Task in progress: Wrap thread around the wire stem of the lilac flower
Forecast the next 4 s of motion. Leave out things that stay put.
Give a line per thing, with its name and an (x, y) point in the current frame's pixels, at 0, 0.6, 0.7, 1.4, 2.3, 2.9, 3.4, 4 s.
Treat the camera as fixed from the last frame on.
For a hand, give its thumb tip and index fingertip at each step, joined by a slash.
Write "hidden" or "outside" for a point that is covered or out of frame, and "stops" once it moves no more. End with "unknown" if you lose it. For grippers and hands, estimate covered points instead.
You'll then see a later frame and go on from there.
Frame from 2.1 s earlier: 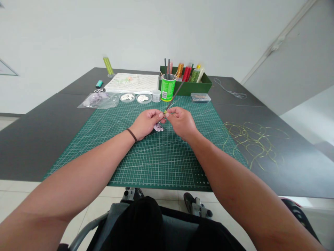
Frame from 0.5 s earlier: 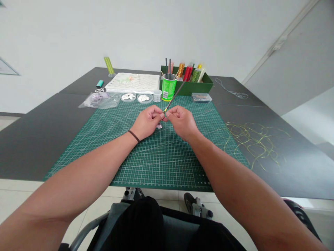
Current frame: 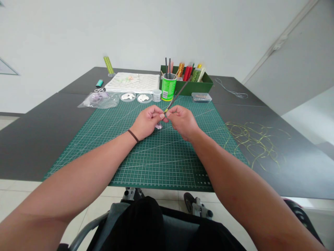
left hand: (166, 115)/(163, 116) (168, 116)/(162, 120) (168, 117)/(162, 121) (164, 118)/(164, 119) (162, 117)/(162, 117) (163, 117)/(163, 118) (166, 117)/(164, 120) (166, 118)/(165, 123)

